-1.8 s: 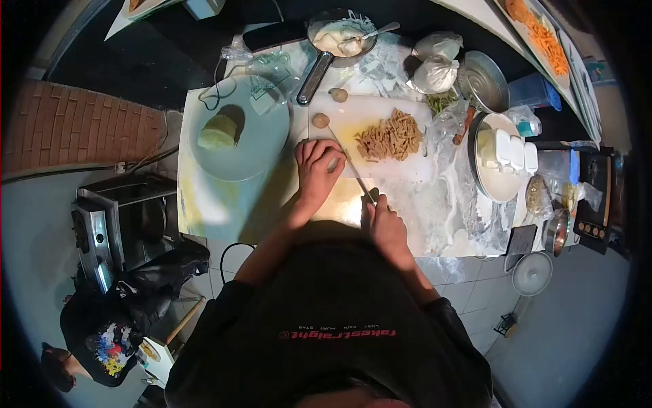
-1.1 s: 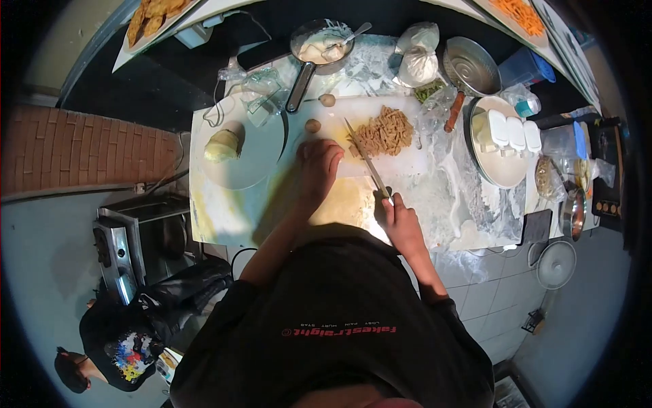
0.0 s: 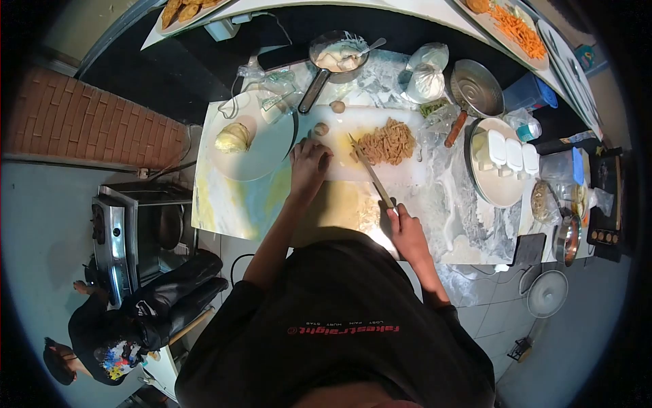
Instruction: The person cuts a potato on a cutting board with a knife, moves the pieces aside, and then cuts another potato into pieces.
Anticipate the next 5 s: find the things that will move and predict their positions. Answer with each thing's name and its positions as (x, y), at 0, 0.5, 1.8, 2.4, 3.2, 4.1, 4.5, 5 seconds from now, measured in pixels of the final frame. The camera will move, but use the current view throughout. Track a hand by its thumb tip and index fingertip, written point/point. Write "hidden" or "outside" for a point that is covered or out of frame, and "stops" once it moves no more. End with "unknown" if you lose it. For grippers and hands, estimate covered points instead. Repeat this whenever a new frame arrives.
kitchen knife: (374, 177) (362, 185) (358, 176) stops
left hand: (328, 159)/(329, 155) (336, 158)/(335, 156) (343, 167)/(338, 161) (343, 176)/(342, 164) stops
right hand: (390, 211)/(396, 211) (377, 213)/(382, 209) (370, 206)/(376, 205) (370, 211)/(376, 211) (366, 202)/(376, 202) (370, 205)/(376, 207) (370, 204)/(373, 198) (371, 206)/(374, 198)

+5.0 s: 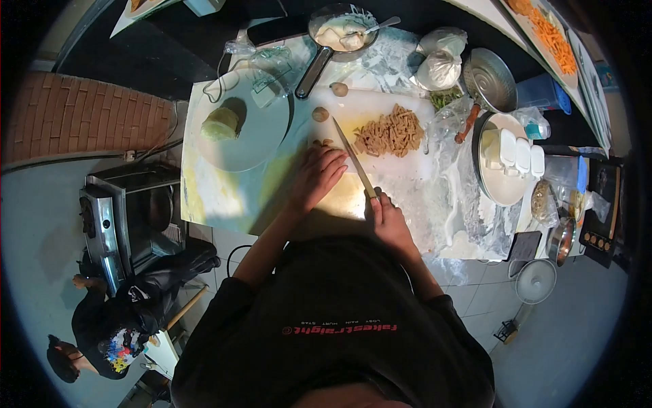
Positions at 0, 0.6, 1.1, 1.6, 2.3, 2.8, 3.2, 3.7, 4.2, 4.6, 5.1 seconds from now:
partly sliced brown potato: (325, 144) (326, 144) (326, 144) (325, 144) (336, 153) (337, 155) (336, 155) (337, 153) (340, 148) (325, 142) (330, 143)
left hand: (343, 168)/(344, 157) (344, 168)/(346, 156) (345, 168)/(345, 156) (343, 167)/(344, 157) (347, 158)/(344, 152) (345, 156)/(342, 149) (344, 155)/(342, 149) (344, 153)/(342, 146) (349, 149)/(350, 143) (322, 146)/(318, 138) (336, 147)/(335, 143)
right hand: (374, 201)/(376, 191) (376, 200)/(380, 193) (372, 200)/(376, 193) (370, 194)/(380, 190) (374, 203)/(381, 200) (371, 202)/(375, 195) (368, 202)/(375, 198) (373, 197)/(374, 191) (383, 205)/(389, 207) (375, 208)/(381, 203) (381, 205)/(385, 203)

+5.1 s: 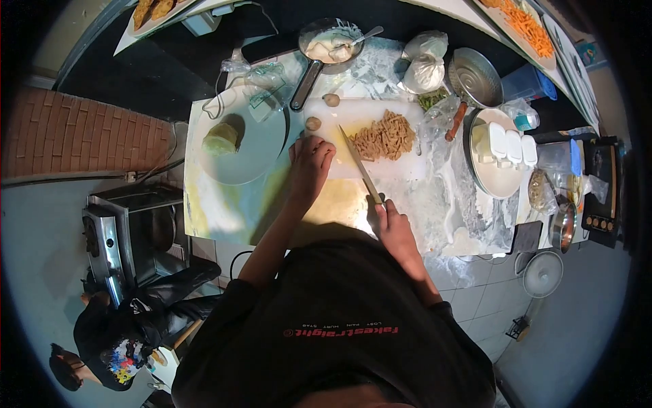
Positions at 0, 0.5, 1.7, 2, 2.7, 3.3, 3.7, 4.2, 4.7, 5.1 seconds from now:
kitchen knife: (364, 173) (357, 176) (357, 172) (355, 172) (354, 171) (355, 173) (353, 171) (356, 171) (355, 173) (350, 170)
left hand: (332, 154)/(330, 151) (332, 156)/(329, 151) (340, 167)/(339, 159) stops
right hand: (379, 207)/(383, 205) (373, 208)/(376, 204) (370, 206)/(375, 205) (368, 206)/(373, 207) (367, 206)/(372, 209) (367, 204)/(373, 205) (366, 203)/(377, 201) (371, 205)/(379, 206) (369, 204)/(376, 204) (367, 201)/(375, 199)

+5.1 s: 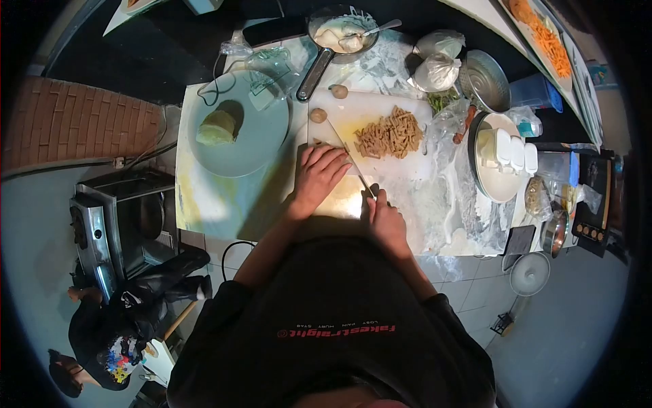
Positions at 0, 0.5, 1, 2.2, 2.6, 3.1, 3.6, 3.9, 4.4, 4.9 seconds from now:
kitchen knife: (354, 166) (365, 167) (363, 168) (360, 169) (357, 169) (355, 164) (364, 159) (359, 168) (355, 164) (366, 159)
partly sliced brown potato: hidden hidden (333, 149) (322, 144) (320, 144) (319, 143) (319, 142) (319, 143) (319, 142) hidden
left hand: (346, 167)/(345, 156) (347, 158)/(348, 150) (324, 158)/(325, 147) (343, 168)/(343, 156) (343, 166)/(343, 155) (342, 164)/(343, 155) (344, 166)/(343, 154) (342, 165)/(344, 154) (342, 164)/(344, 154) (347, 155)/(348, 150)

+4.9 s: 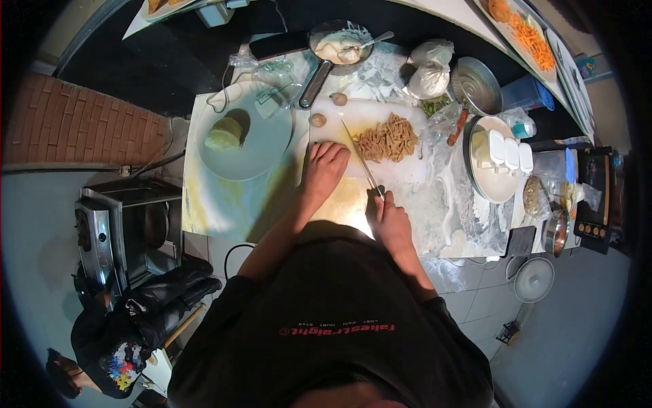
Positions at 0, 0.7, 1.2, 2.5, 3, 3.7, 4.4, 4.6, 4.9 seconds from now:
kitchen knife: (365, 163) (362, 172) (355, 174) (352, 173) (350, 169) (358, 171) (352, 170) stops
left hand: (347, 158)/(348, 154) (324, 150)/(320, 143) (342, 163)/(339, 156) (342, 161)/(340, 159) stops
right hand: (377, 199)/(386, 199) (376, 204)/(380, 201) (369, 206)/(372, 209) (363, 204)/(369, 204) (360, 199)/(370, 199) (372, 202)/(377, 202) (366, 202)/(373, 205) (364, 202)/(373, 202) (363, 200)/(373, 199)

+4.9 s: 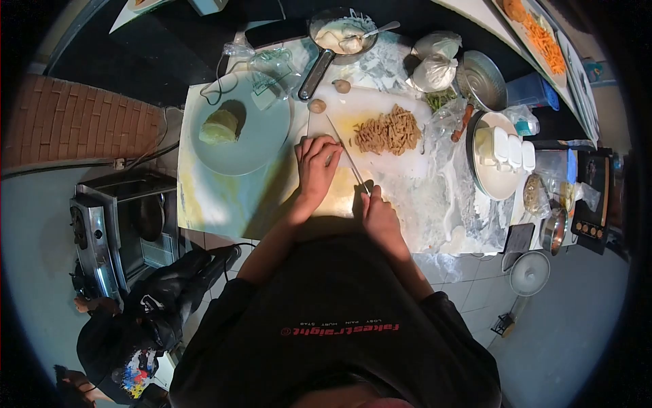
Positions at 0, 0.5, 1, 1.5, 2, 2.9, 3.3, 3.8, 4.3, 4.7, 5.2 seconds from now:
kitchen knife: (351, 163) (353, 162) (352, 162) (354, 166) (381, 165) (405, 169) (431, 173) (424, 155) (377, 184) (348, 201) (345, 184)
small round brown potato: (317, 106) (317, 106) (317, 106) (317, 106) (317, 106) (317, 106) (317, 106) (317, 106) (308, 124) (301, 138) (323, 161)
pile of brown potato strips: (389, 132) (389, 132) (389, 132) (389, 132) (390, 131) (388, 131) (376, 140) stops
left hand: (339, 152)/(339, 150) (339, 148)/(338, 146) (341, 152)/(340, 150) (341, 152)/(340, 150) (348, 149)/(348, 146) (340, 147)/(333, 126) (333, 158)/(324, 136) (334, 173)/(326, 158) (299, 146)/(296, 130) (301, 146)/(298, 125) (322, 173)/(316, 154)
right hand: (364, 195)/(374, 194) (366, 195)/(374, 192) (363, 192)/(371, 189) (366, 198)/(374, 195) (386, 201)/(391, 198) (412, 210)/(414, 212) (436, 199)/(439, 199) (433, 188)/(432, 186) (376, 218)/(379, 220) (364, 232)/(370, 231) (359, 217)/(363, 220)

